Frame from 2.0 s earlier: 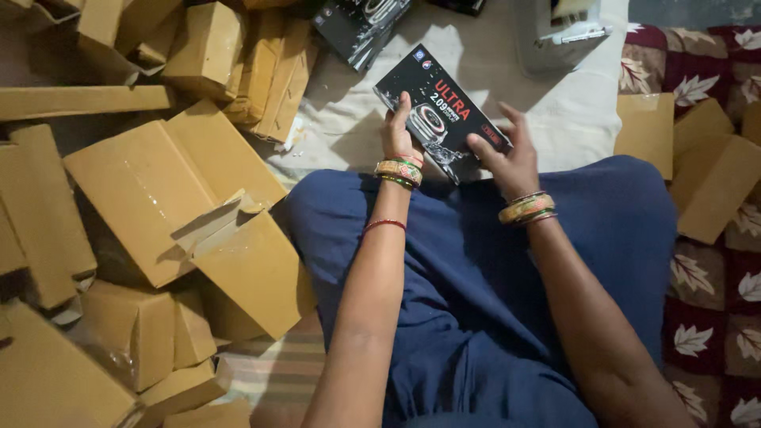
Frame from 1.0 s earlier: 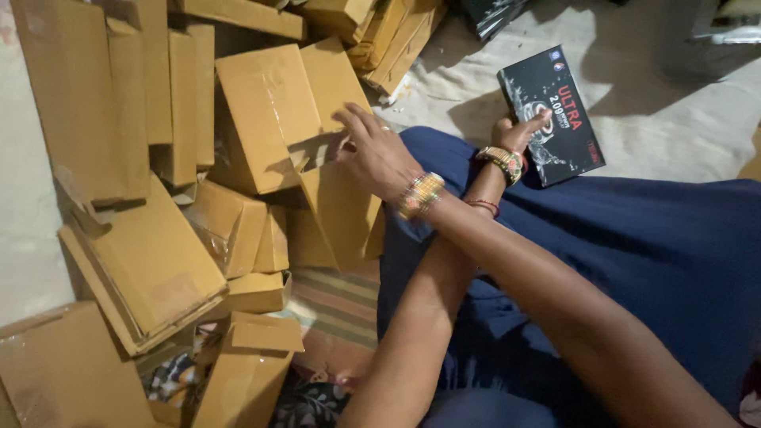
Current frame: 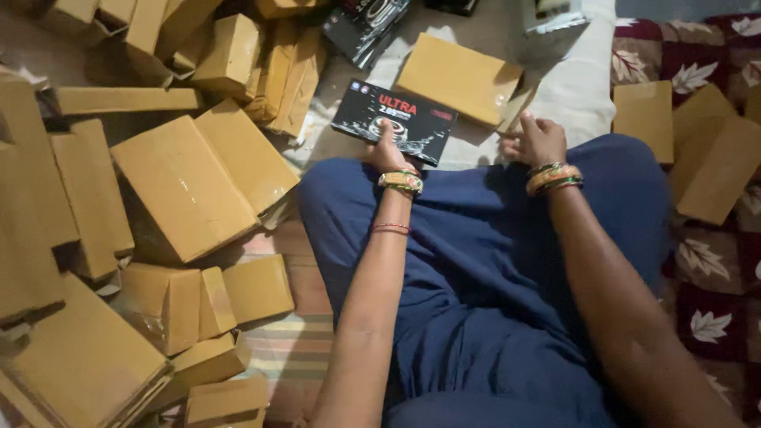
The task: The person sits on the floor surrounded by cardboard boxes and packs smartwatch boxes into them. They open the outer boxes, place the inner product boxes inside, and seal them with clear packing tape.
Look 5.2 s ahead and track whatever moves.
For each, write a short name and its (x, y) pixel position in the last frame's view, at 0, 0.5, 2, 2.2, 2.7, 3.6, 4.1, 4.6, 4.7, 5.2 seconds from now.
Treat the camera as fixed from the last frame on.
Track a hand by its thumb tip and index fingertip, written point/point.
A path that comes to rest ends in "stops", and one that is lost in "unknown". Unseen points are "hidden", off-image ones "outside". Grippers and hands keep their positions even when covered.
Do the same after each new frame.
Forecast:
black ULTRA smartwatch box: (395, 121) (478, 99) (581, 38) (566, 39) (544, 61) (391, 67) (414, 45) (474, 74) stops
small brown cardboard box: (461, 81) (406, 81) (453, 73) (453, 83) (438, 74) (374, 80) (414, 76) (468, 99) stops
left hand: (387, 118)/(383, 117) (428, 110)/(424, 108) (448, 74)/(436, 36) (478, 85)/(428, 39) (481, 93)/(434, 30) (396, 91)/(343, 32) (413, 75)/(365, 41) (443, 76)/(416, 55) (440, 68)/(422, 52) (436, 73)/(429, 59)
right hand: (526, 108)/(525, 118) (513, 122)/(525, 111) (617, 66)/(668, 31) (602, 73)/(648, 40) (575, 85)/(610, 56) (431, 62)/outside (462, 55)/(471, 12) (522, 62)/(525, 30) (522, 56)/(528, 34) (518, 69)/(516, 31)

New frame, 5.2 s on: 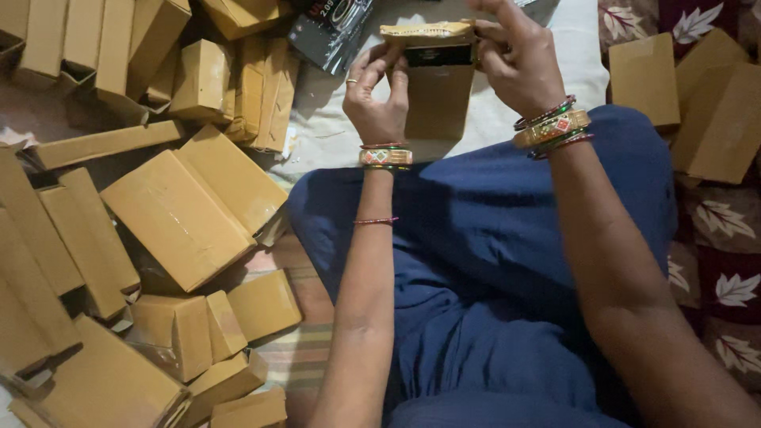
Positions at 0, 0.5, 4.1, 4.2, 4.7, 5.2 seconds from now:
small brown cardboard box: (434, 83) (431, 93) (423, 73) (423, 70) (427, 72) (418, 78)
left hand: (399, 60)/(390, 47) (396, 76)/(390, 39) (407, 58)/(412, 54) (406, 57)/(412, 52) (405, 67)/(413, 54) (397, 61)/(402, 60)
right hand: (484, 41)/(474, 0) (470, 66)/(453, 41) outside outside outside outside

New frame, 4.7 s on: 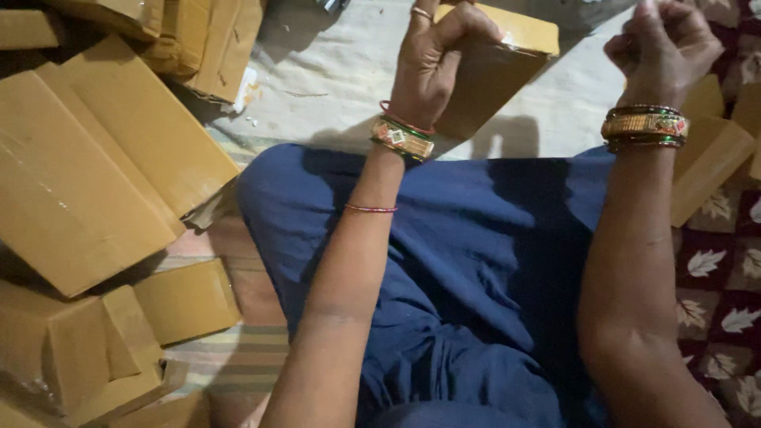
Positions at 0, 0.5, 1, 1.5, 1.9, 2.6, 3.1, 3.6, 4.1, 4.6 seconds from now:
small brown cardboard box: (493, 69) (492, 76) (490, 70) (469, 73) (477, 69) (471, 66) (462, 71) (471, 84) (474, 76) (500, 50)
left hand: (459, 47)/(490, 38) (465, 39)/(481, 42) (460, 27)/(477, 21) (452, 58)/(463, 14) (478, 27)/(459, 6) (461, 16)/outside (448, 8)/(441, 2) (459, 25)/(461, 18) (480, 46)/(467, 25) (463, 20)/outside
right hand: (646, 8)/(646, 14) (629, 13)/(641, 21) (664, 43)/(672, 40) (497, 41)/(498, 44) (518, 52)/outside (541, 26)/(529, 15) (479, 38)/(459, 29) (483, 57)/(478, 26) (511, 41)/(508, 18) (556, 35)/(576, 16)

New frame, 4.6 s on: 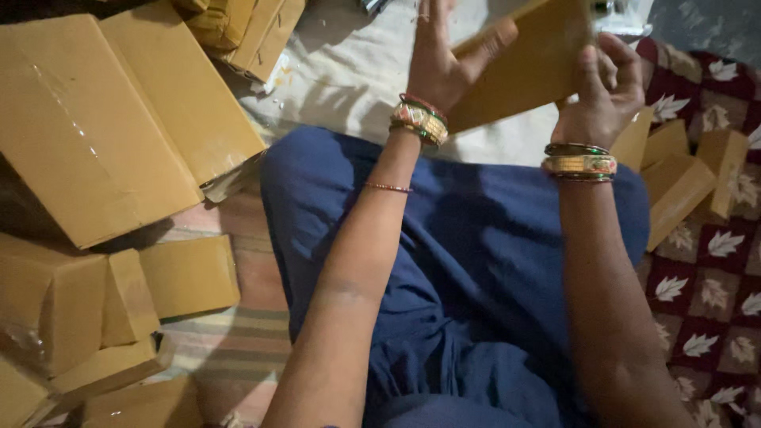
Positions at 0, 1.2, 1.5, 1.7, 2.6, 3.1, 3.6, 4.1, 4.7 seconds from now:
small brown cardboard box: (523, 65) (496, 96) (647, 150) (742, 180) (708, 209) stops
black ULTRA smartwatch box (lid): outside outside outside outside hidden hidden hidden (483, 69) (503, 57)
left hand: (498, 34)/outside (440, 50)/(416, 45) (453, 55)/(434, 47) (443, 45)/(423, 31) (444, 31)/(427, 19) outside/(363, 2) outside/(362, 7) (471, 37)/(459, 60) (469, 72)/(465, 54)
right hand: (572, 58)/(589, 45) (539, 111)/(560, 98) (705, 175)/(752, 160) outside (695, 199)/(721, 191) (497, 26)/(505, 10) unknown

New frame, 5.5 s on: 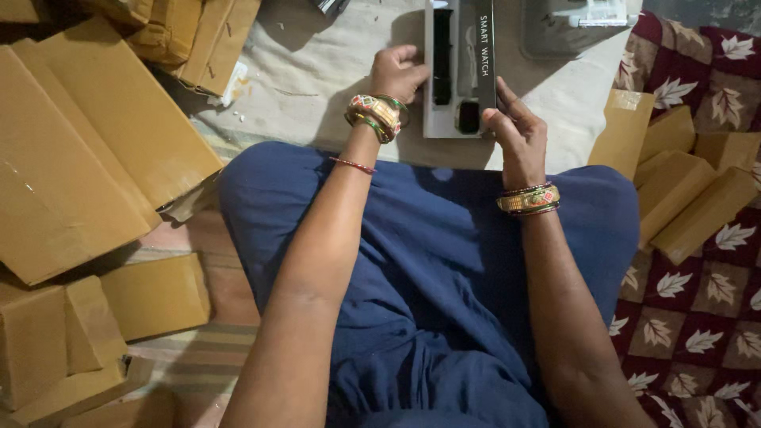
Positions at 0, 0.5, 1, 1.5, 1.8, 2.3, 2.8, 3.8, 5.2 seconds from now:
black ULTRA smartwatch box (lid): (485, 57) (506, 67) (479, 64) stops
white smartwatch tray: (452, 69) (408, 51) (438, 36) (393, 31) (367, 28) (375, 37) (410, 59) (392, 38) (378, 24)
black ribbed watch strap: (441, 53) (395, 39) (419, 61) (443, 83) (458, 82) (484, 29) (418, 28) (368, 32) (347, 19)
black ribbed watch strap with buckle: hidden hidden hidden (417, 85) (417, 85) (417, 85) (430, 76) (449, 61) (354, 28)
white charging cable with puck: (467, 59) (419, 29) (399, 76) (399, 76) (399, 76) (399, 76) (399, 76) (399, 76) (441, 13)
silver smartwatch body: (468, 117) (425, 85) (407, 69) (385, 51) hidden hidden hidden hidden hidden
left hand: (432, 66)/(423, 53) (396, 33)/(393, 23) (441, 55)/(454, 24) outside/(370, 2) outside/(292, 16) outside (368, 1)/(377, 6) outside/(329, 5) outside/(327, 8)
right hand: (484, 115)/(495, 81) (486, 126)/(520, 84) (468, 128)/(504, 89) (477, 119)/(505, 84) (454, 115)/(454, 90) (483, 60)/(491, 45) (409, 28)/(431, 19) (465, 76)/(467, 69) (457, 25)/(462, 21)

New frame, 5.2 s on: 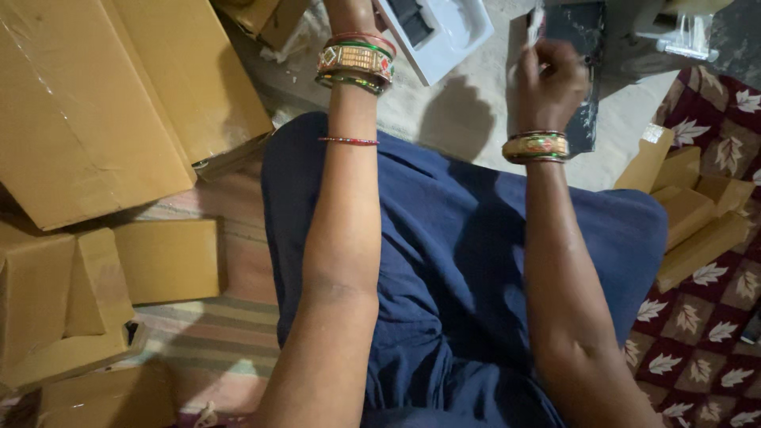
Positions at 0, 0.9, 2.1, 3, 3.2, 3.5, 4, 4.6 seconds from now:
black ULTRA smartwatch box (lid): (571, 77) (571, 77) (571, 77) (571, 77) (571, 77) (571, 77) (571, 77) (547, 84)
white smartwatch tray: (438, 29) (438, 29) (436, 58) (438, 61) (446, 67) (446, 72) (450, 65) (463, 74)
black ribbed watch strap: (404, 17) (403, 19) (413, 47) (417, 49) (425, 56) (430, 60) (432, 55) (443, 62)
black ribbed watch strap with buckle: (414, 26) (411, 24) (417, 62) (419, 65) (424, 74) (427, 81) (433, 76) (444, 87)
white charging cable with puck: (534, 30) hidden (459, 46) (461, 45) (468, 59) (475, 56) (475, 52) (493, 65)
silver smartwatch body: hidden hidden (521, 117) (533, 139) (536, 131) (487, 103) (469, 101) (470, 123)
left hand: outside outside/(387, 0) outside/(401, 2) outside/(407, 6) outside/(412, 10) outside/(426, 14) outside/(426, 8) (441, 17)/(441, 25)
right hand: (524, 46)/(529, 43) (439, 77)/(442, 44) (531, 127)/(529, 103) (614, 106)/(535, 84) (571, 89)/(525, 94) (469, 107)/(476, 80) (462, 109)/(474, 81) (521, 118)/(569, 85)

